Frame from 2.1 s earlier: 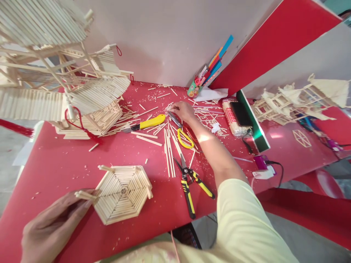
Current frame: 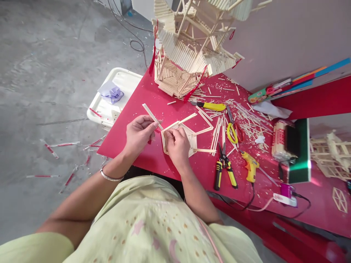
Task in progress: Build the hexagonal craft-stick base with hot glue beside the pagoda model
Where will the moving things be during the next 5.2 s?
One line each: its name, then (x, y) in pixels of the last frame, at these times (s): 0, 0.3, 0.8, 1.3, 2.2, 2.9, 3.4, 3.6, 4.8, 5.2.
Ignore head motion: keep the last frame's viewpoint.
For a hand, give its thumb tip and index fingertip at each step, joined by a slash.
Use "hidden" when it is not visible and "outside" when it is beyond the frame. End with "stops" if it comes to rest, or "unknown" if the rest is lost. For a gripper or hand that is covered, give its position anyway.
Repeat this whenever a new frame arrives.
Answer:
wooden craft-stick post: (152, 117) (153, 117) (165, 125) (172, 127) (176, 128) (175, 128) (173, 128) stops
left hand: (160, 123)/(154, 122) (160, 123)/(155, 123) (166, 131)/(166, 128) (161, 131)/(165, 132) (161, 134)/(166, 131) (160, 134)/(165, 132) (161, 134)/(165, 132) stops
right hand: (166, 132)/(165, 133) (169, 131)/(165, 131) (167, 131)/(168, 123) (175, 127)/(175, 128) (177, 128)/(175, 130) (175, 128)/(175, 129) (172, 130)/(173, 131) (172, 129)/(173, 131) stops

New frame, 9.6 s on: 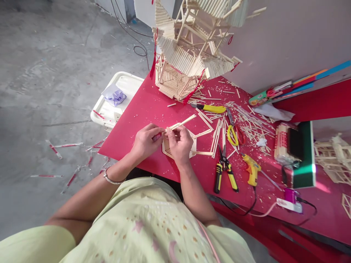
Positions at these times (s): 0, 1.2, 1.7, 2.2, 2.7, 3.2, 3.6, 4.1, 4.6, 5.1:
right hand: (169, 130)/(170, 131) (168, 131)/(170, 132) (168, 130)/(171, 131) (167, 130)/(170, 131) (163, 134)/(168, 132) (175, 139)/(172, 128) (175, 138)/(169, 128) (172, 137)/(166, 128) stops

